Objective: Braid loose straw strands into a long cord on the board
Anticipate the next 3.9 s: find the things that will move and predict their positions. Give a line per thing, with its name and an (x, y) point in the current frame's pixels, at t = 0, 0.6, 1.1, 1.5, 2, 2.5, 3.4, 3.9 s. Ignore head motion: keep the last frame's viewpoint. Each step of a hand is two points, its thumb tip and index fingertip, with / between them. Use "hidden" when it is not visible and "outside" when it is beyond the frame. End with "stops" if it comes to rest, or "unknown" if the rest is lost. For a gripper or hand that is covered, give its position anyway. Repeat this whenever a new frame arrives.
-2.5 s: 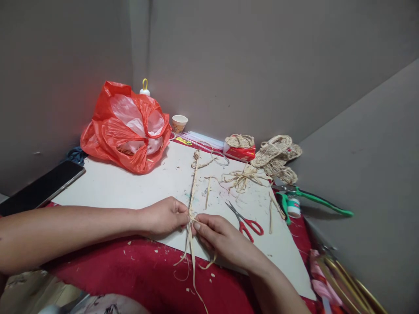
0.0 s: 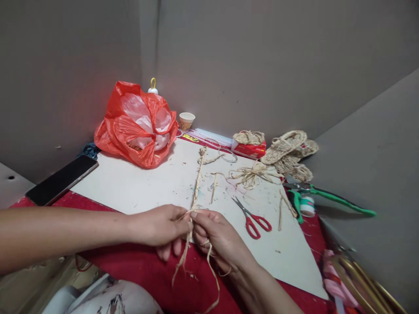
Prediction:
left hand: (196, 221)/(193, 229) (192, 211)/(190, 224) (192, 209)/(190, 221) (194, 211)/(187, 218) (197, 212)/(189, 220) (201, 211)/(193, 220) (175, 205)/(170, 214) (226, 171)/(219, 175)
right hand: (190, 211)/(196, 227) (192, 210)/(191, 224) (192, 211)/(192, 227) (196, 214)/(197, 229) (188, 228)/(188, 242) (201, 203)/(199, 214) (195, 210)/(207, 228) (197, 216)/(206, 227)

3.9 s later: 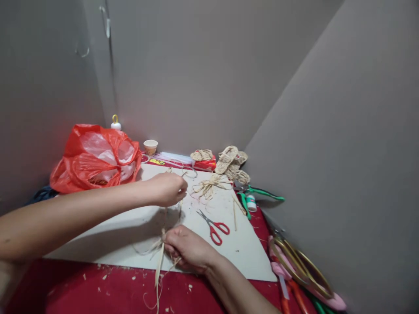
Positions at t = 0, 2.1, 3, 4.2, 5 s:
bundle of loose straw strands: (211, 185) (211, 172) (215, 176) (209, 181) (225, 170)
left hand: (182, 194)/(178, 198) (222, 158)/(222, 160) (257, 147)/(255, 146) (224, 170)/(220, 166) (239, 152)/(235, 153)
right hand: (165, 243)/(173, 252) (170, 248)/(172, 253) stops

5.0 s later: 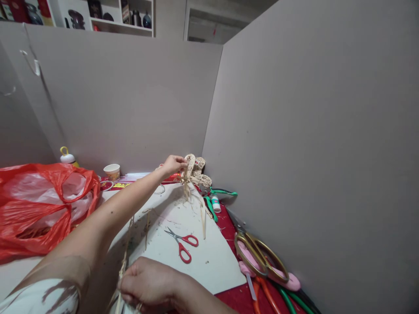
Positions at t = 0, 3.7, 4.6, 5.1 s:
bundle of loose straw strands: (187, 181) (166, 198) stops

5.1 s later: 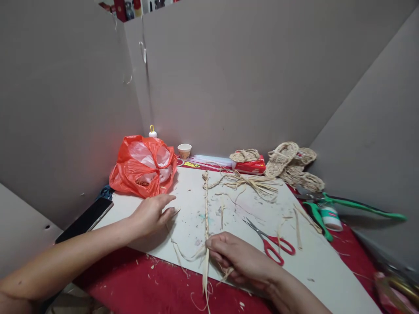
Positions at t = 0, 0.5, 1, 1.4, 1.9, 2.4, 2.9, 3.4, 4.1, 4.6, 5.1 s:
long straw strand: (169, 230) (172, 227) (175, 225) (174, 241) (143, 244) (154, 245) (168, 247) (183, 240) (190, 241) (183, 247) (179, 249)
left hand: (174, 210)/(176, 202) (207, 205)/(206, 209) (170, 239)/(180, 246) (168, 239)/(172, 243) (149, 218)/(135, 223) (164, 218)/(165, 220) (203, 228)/(199, 228) (196, 219)/(198, 218) (211, 238)/(203, 245) (212, 235)/(203, 246) (209, 236)/(199, 247)
right hand: (205, 244)/(224, 262) (207, 245)/(221, 264) (205, 243)/(222, 264) (204, 243)/(222, 264) (205, 245)/(223, 265) (206, 240)/(224, 260) (208, 237)/(224, 257) (209, 237)/(225, 257) (208, 239)/(224, 260) (205, 243)/(224, 261) (202, 234)/(213, 257)

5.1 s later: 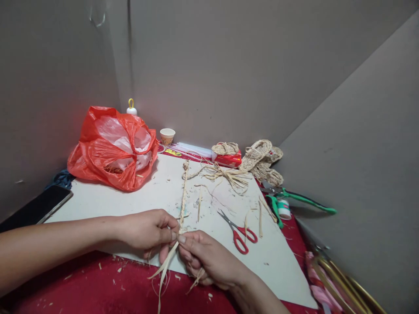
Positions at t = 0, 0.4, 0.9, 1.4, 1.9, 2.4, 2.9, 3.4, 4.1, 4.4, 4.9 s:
braided straw cord: (182, 213) (183, 215) (184, 213) (183, 215) (183, 215) (182, 214) (181, 215) (183, 219) (182, 222) (182, 218) (181, 216)
long straw strand: (151, 253) (154, 233) (131, 221) (134, 263) (142, 265) (150, 260) (157, 297) outside outside (211, 305) (210, 300)
left hand: (187, 238)/(174, 250) (168, 203)/(164, 209) (175, 208)/(172, 211) (175, 239)/(171, 235) (180, 246)/(175, 240) (178, 244)/(174, 247) (170, 244)/(171, 246) (172, 247)/(174, 249) (172, 236)/(178, 229) (181, 242)/(179, 255) (185, 240)/(180, 256)
right hand: (179, 234)/(188, 256) (178, 238)/(192, 259) (178, 237)/(191, 259) (180, 238)/(191, 260) (181, 238)/(191, 260) (177, 238)/(189, 263) (174, 238)/(187, 261) (175, 239)/(186, 263) (175, 243)/(175, 252) (178, 242)/(180, 256) (180, 238)/(181, 255)

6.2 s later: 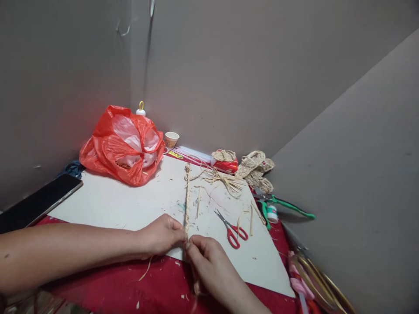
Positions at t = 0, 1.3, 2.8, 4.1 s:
left hand: (185, 238)/(183, 248) (176, 239)/(173, 248) (181, 237)/(180, 247) (181, 240)/(176, 249)
right hand: (186, 240)/(188, 260) (179, 232)/(188, 249) (184, 236)/(187, 250) (183, 243)/(189, 263)

